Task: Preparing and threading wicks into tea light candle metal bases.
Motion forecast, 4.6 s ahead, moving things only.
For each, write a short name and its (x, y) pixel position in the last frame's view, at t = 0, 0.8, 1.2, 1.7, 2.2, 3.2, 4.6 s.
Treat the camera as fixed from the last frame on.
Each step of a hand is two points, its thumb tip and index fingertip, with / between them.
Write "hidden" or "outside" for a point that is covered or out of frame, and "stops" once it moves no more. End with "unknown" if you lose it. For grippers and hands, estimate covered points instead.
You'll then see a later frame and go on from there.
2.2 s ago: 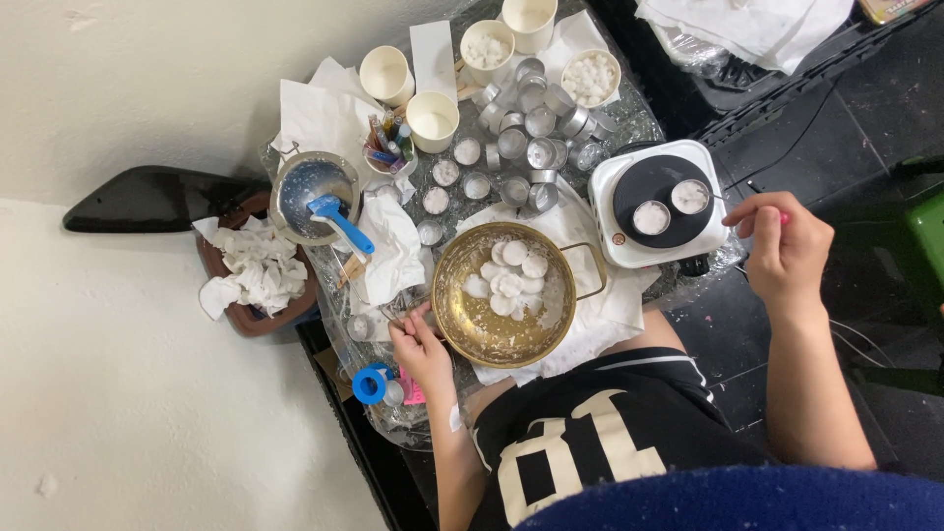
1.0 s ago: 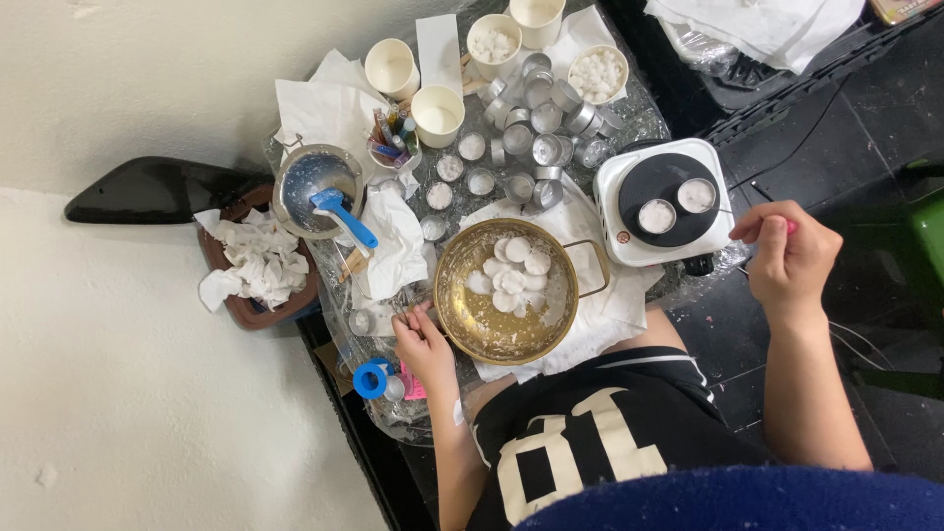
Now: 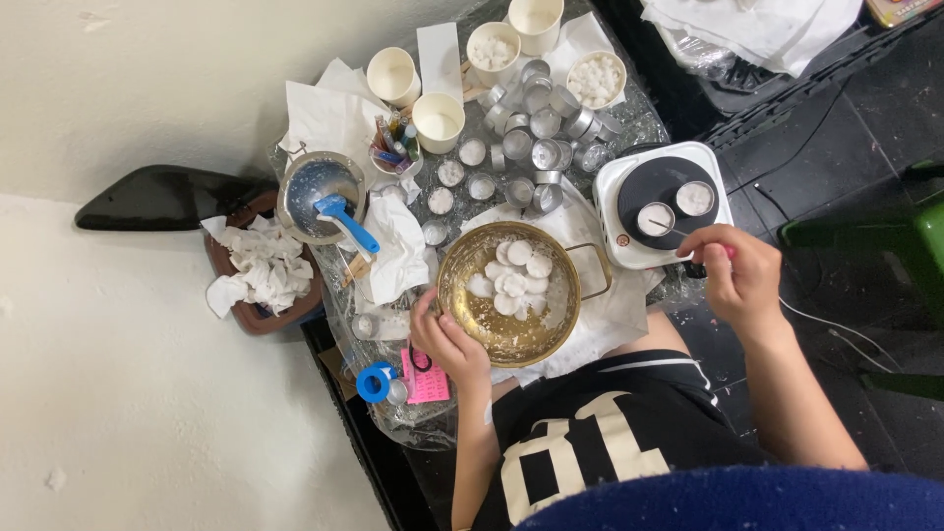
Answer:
pink-handled metal pick: (693, 237) (695, 232) (693, 234) (690, 234) (695, 235) (738, 232) (753, 218)
right hand: (709, 235)/(688, 244) (713, 232)/(692, 242) (707, 234)/(688, 244) (707, 234)/(683, 241) (718, 232)/(692, 242) (755, 221)/(725, 230) (770, 210)/(740, 224)

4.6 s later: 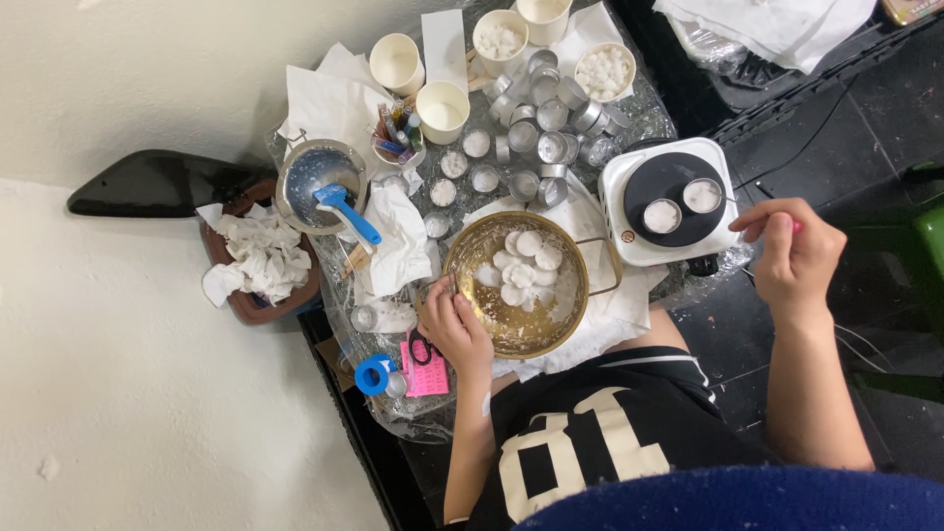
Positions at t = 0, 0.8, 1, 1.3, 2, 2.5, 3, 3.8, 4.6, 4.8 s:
pink-handled metal pick: (761, 214) (746, 225) (716, 228) (710, 233) (708, 229) (714, 227) (726, 225) (749, 207) (759, 207) (742, 204)
right hand: (780, 207)/(748, 220) (762, 218)/(733, 228) (730, 225)/(707, 232) (725, 229)/(704, 239) (722, 224)/(697, 235) (731, 218)/(705, 230) (748, 218)/(719, 231) (771, 201)/(739, 213) (777, 203)/(748, 218) (764, 200)/(735, 215)

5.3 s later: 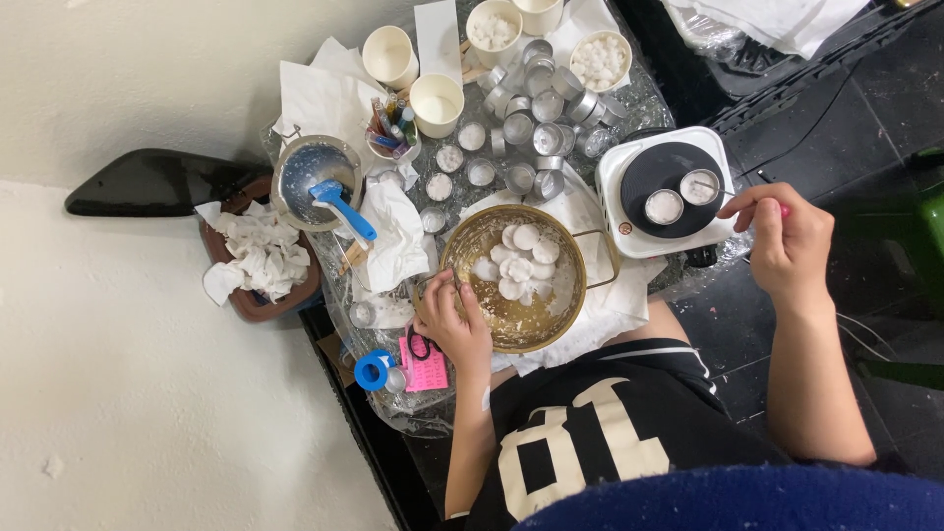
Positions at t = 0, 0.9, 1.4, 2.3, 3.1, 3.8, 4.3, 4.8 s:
pink-handled metal pick: (743, 198) (755, 198) (758, 193) (766, 194) (708, 225) (702, 233) (711, 231) (712, 232)
metal tweezers: hidden hidden hidden hidden (478, 274) (635, 232) (636, 230) (640, 224)
left hand: (465, 287)/(461, 289) (464, 286)/(460, 289) (464, 286)/(460, 288) (464, 285)/(460, 287) (485, 283)/(472, 277) (628, 244)/(634, 228) (626, 238)/(632, 225) (614, 233)/(637, 221)
right hand: (768, 194)/(735, 208) (775, 192)/(744, 210) (793, 187)/(751, 205) (806, 180)/(764, 203) (732, 221)/(700, 230) (723, 233)/(694, 241) (739, 231)/(706, 237) (744, 233)/(709, 240)

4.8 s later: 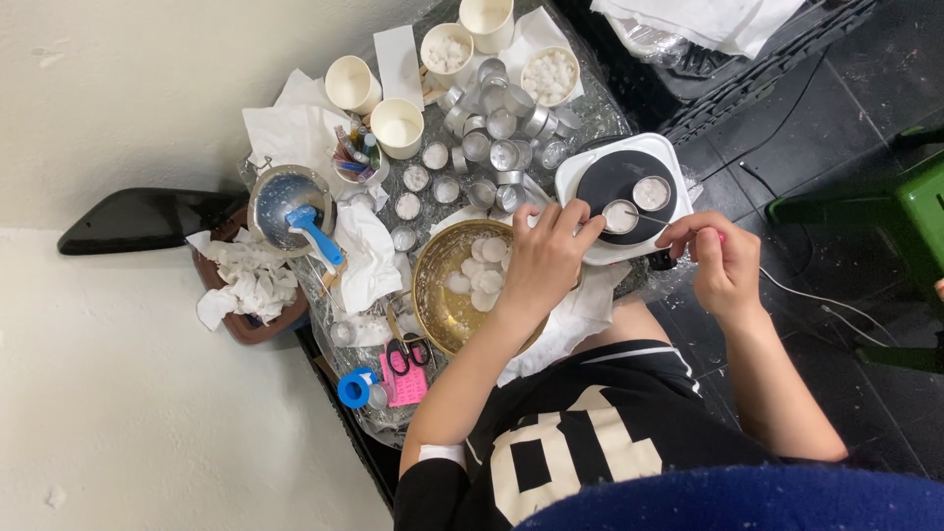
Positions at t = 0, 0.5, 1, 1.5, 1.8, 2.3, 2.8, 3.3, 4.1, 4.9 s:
pink-handled metal pick: (673, 226) (670, 231) (615, 264) (560, 288) (561, 287) (559, 286) (549, 294) stops
metal tweezers: (602, 224) (534, 260) (495, 291) (494, 283) (501, 280) (499, 284) (474, 295) (474, 304) (430, 236) hidden
aluminium tea light cup: (619, 217) (554, 247) (515, 282) (512, 269) (517, 265) (516, 268) (485, 277) (485, 283) (438, 213) (443, 190)
left hand: (578, 235)/(598, 222) (527, 268)/(533, 259) (490, 298)/(494, 290) (482, 291)/(497, 292) (487, 288)/(503, 288) (491, 300)/(504, 296) (466, 310)/(480, 308) (466, 317)/(474, 313) (427, 251)/(427, 243) (435, 221)/(428, 210)
right hand: (702, 224)/(672, 234) (726, 238)/(685, 242) (656, 259)/(625, 269) (584, 284)/(568, 297) (584, 284)/(568, 297) (581, 282)/(565, 295) (565, 294)/(553, 304) (560, 299)/(549, 304) stops

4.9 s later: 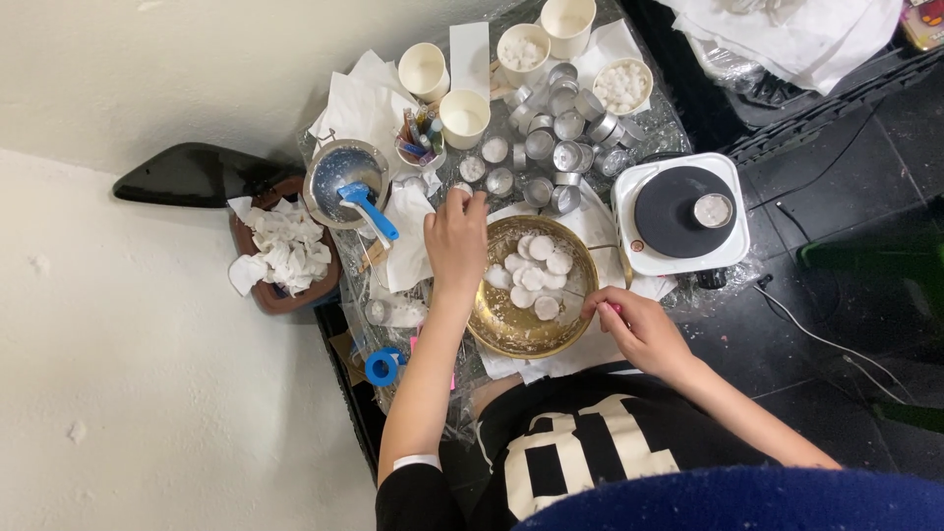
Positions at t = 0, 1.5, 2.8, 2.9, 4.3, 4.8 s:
metal tweezers: hidden (641, 229) (510, 285) (508, 283) (504, 297) (505, 300)
aluminium tea light cup: (712, 211) (668, 215) (529, 269) (527, 267) (521, 280) (524, 284)
left hand: (484, 209)/(480, 198) (625, 231)/(641, 214) (497, 297)/(508, 295) (496, 295)/(512, 294) (491, 306)/(505, 306) (492, 310)/(505, 311)

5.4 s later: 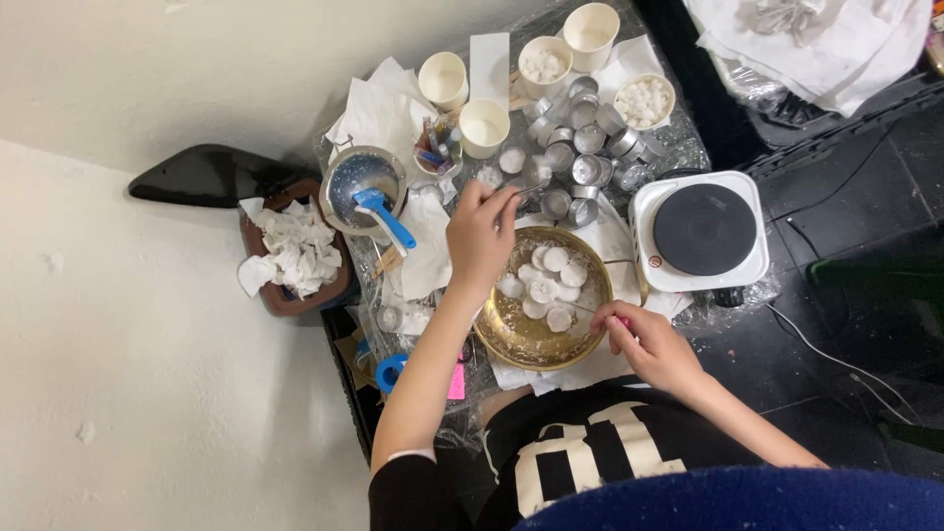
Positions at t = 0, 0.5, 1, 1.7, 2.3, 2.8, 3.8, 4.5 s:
pink-handled metal pick: (596, 313) (598, 315) (611, 300) (556, 321) (597, 307) (609, 293) (633, 315) (638, 314)
metal tweezers: (522, 192) (533, 188) (537, 248) (542, 332) hidden hidden hidden hidden
aluminium tea light cup: (488, 177) (488, 177) (488, 177) (488, 177) (488, 177) (472, 208) (508, 301) (506, 298)
left hand: (517, 198)/(515, 192) (532, 198)/(527, 188) (517, 320)/(520, 306) (533, 353)/(529, 342) (492, 250)/(471, 249) (490, 217)/(466, 201) (533, 303)/(512, 292) (531, 302)/(507, 282)
right hand: (608, 321)/(594, 329) (609, 324)/(594, 329) (627, 314)/(611, 320) (546, 347)/(568, 347) (602, 323)/(588, 320) (630, 317)/(612, 288) (652, 328)/(641, 319) (652, 325)/(653, 316)

